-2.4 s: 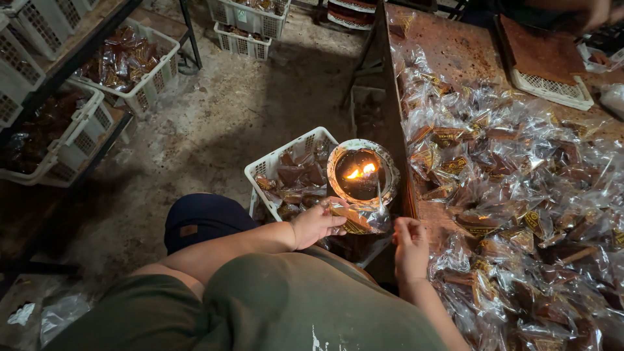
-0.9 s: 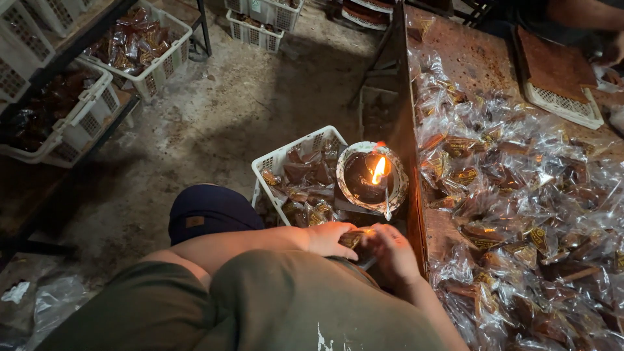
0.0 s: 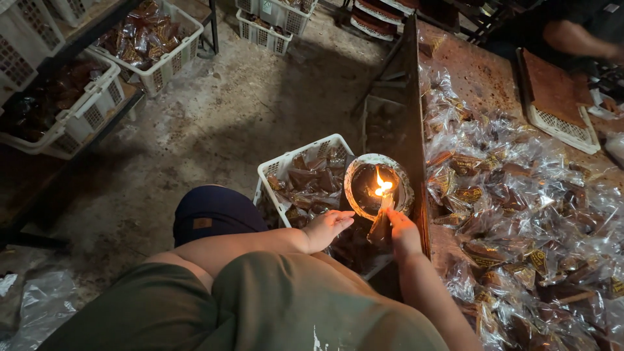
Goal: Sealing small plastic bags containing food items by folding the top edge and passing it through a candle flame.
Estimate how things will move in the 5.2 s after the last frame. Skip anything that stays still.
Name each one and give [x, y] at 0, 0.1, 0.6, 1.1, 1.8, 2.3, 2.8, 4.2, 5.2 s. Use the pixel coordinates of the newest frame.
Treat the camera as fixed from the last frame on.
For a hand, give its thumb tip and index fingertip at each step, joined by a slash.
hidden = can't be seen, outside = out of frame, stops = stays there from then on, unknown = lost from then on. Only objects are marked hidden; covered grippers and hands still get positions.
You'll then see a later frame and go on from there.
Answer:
small clear bag of brown food: [380, 223] [380, 223] [359, 240] hidden hidden hidden hidden hidden hidden
small clear bag of brown food: hidden hidden hidden [500, 248] [371, 236] [354, 241] [357, 243] [354, 254] hidden
left hand: [351, 221]/[354, 214] [352, 223]/[354, 219] [358, 239]/[353, 224] [340, 227]/[327, 210] [357, 240]/[356, 226] [354, 234]/[351, 231] [356, 267]/[358, 243] [355, 246]/[365, 229] [356, 254]/[358, 223]
right hand: [385, 209]/[384, 212] [387, 208]/[387, 208] [364, 239]/[366, 246] [481, 242]/[500, 244] [393, 247]/[422, 220] [376, 244]/[375, 250] [385, 229]/[378, 221] [362, 248]/[362, 263] [370, 259]/[368, 234]

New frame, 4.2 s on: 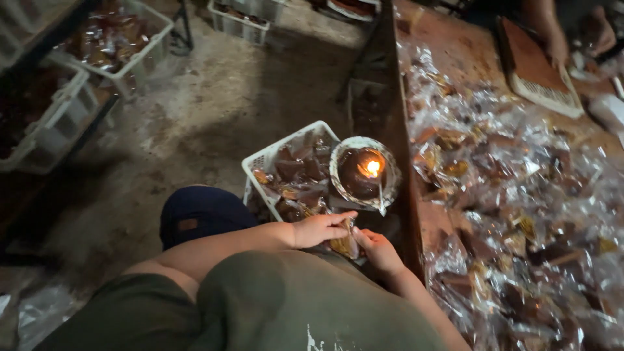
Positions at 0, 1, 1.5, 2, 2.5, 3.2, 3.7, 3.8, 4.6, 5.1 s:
small clear bag of brown food: hidden [355, 234] [348, 234] [353, 238] [346, 233] [333, 231] [367, 207] [363, 215] hidden hidden
left hand: [345, 231]/[354, 214] [348, 240]/[347, 209] [344, 231]/[341, 225] [343, 231]/[342, 226] [347, 243]/[346, 221] [341, 210]/[348, 204] [340, 212]/[340, 212] [343, 224]/[338, 234] [309, 226]/[299, 205] [319, 236]/[324, 209]
right hand: [353, 233]/[355, 248] [360, 243]/[357, 219] [358, 227]/[371, 198] [368, 225]/[368, 215] [362, 221]/[363, 228] [337, 226]/[337, 229] [374, 195]/[376, 203] [371, 202]/[373, 214] [415, 239]/[416, 227] [404, 258]/[417, 247]

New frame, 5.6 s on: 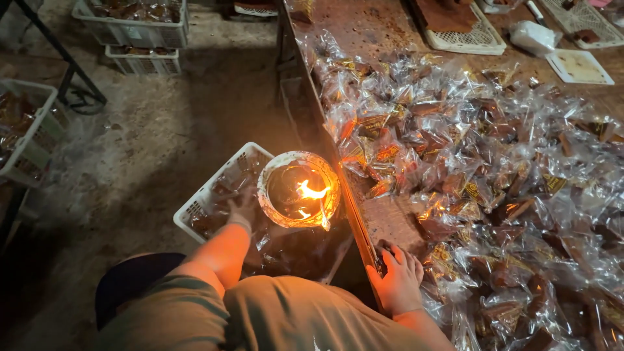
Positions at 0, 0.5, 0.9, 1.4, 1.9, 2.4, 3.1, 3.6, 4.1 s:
small clear bag of brown food: hidden hidden [393, 239] [407, 242] [313, 261] [302, 254] [311, 270] [308, 275] [296, 250]
left hand: [248, 236]/[265, 210] [263, 255]/[270, 238] [260, 270]/[257, 255] [260, 270]/[262, 255] [316, 272]/[309, 240] [298, 261]/[292, 244] [301, 271]/[299, 258] [299, 277]/[298, 261] [299, 274]/[296, 250]
right hand: [368, 267]/[377, 250] [368, 265]/[378, 248] [391, 254]/[398, 234] [400, 258]/[411, 233] [325, 262]/[319, 243] [326, 250]/[329, 251] [328, 256]/[350, 216] [315, 255]/[317, 265] [293, 234]/[294, 247]

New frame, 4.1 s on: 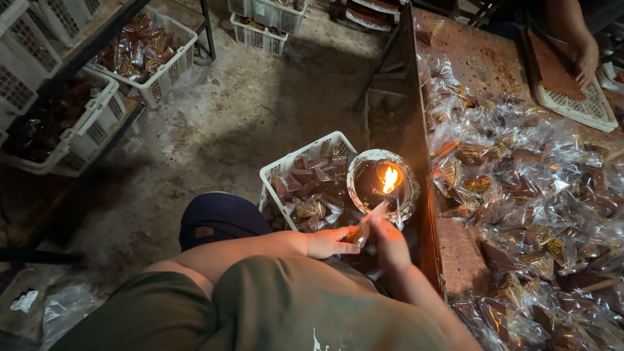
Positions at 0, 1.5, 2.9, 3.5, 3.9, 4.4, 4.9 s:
small clear bag of brown food: hidden [492, 235] [356, 235] [383, 218] [356, 229] hidden hidden
left hand: [360, 250]/[356, 231] [347, 238]/[346, 227] [355, 253]/[350, 236] [354, 246]/[353, 234] [352, 231]/[348, 233] [343, 232]/[333, 219] [344, 238]/[345, 232]
right hand: [368, 213]/[362, 225] [479, 243]/[490, 246] [384, 225]/[382, 220] [391, 202]/[391, 204] [368, 237]/[374, 247] [487, 260]/[508, 264] [519, 263]/[539, 261]

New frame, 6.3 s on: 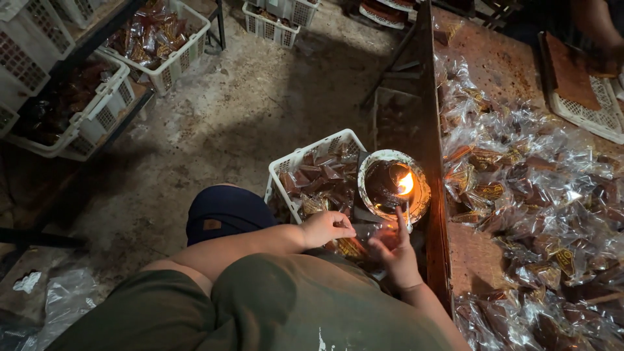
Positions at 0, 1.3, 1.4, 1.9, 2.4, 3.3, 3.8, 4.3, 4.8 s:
small clear bag of brown food: [355, 244] [387, 225] [390, 223] [361, 226] hidden hidden hidden hidden hidden
small clear bag of brown food: hidden hidden hidden hidden hidden hidden [595, 305] [367, 241] [362, 250]
left hand: [354, 233]/[351, 232] [355, 222]/[359, 211] [354, 223]/[358, 212] [355, 231]/[354, 239] [345, 224]/[328, 204] [344, 233]/[343, 225] [353, 233]/[357, 226] [356, 244]/[354, 231] [360, 241]/[354, 242]
right hand: [372, 241]/[397, 213] [386, 219]/[385, 221] [390, 210]/[391, 213] [377, 223]/[377, 233] [538, 282]/[572, 294] [501, 260]/[511, 263] [591, 293]/[614, 308] [395, 237]/[394, 234] [384, 241]/[383, 228]

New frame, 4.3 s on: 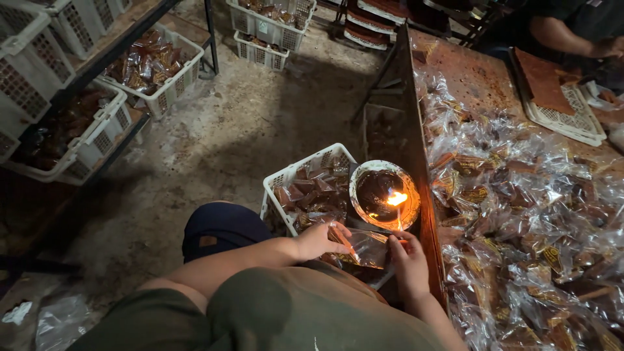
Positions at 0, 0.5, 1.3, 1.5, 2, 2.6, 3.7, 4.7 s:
small clear bag of brown food: [361, 247] [356, 256] [351, 247] [345, 252] [385, 227] [342, 244] hidden hidden
small clear bag of brown food: hidden hidden hidden hidden hidden hidden [351, 232] [358, 245]
left hand: [349, 249]/[347, 237] [353, 247]/[348, 249] [355, 262]/[355, 245] [352, 236]/[360, 227] [352, 245]/[353, 244] [346, 240]/[343, 229] [349, 237]/[352, 221] [352, 233]/[348, 231]
right hand: [387, 242]/[386, 239] [377, 246]/[376, 234] [357, 246]/[355, 249] [351, 249]/[353, 252] [392, 215]/[393, 219] [381, 236]/[378, 245] [377, 244]/[369, 246] [372, 236]/[396, 209]

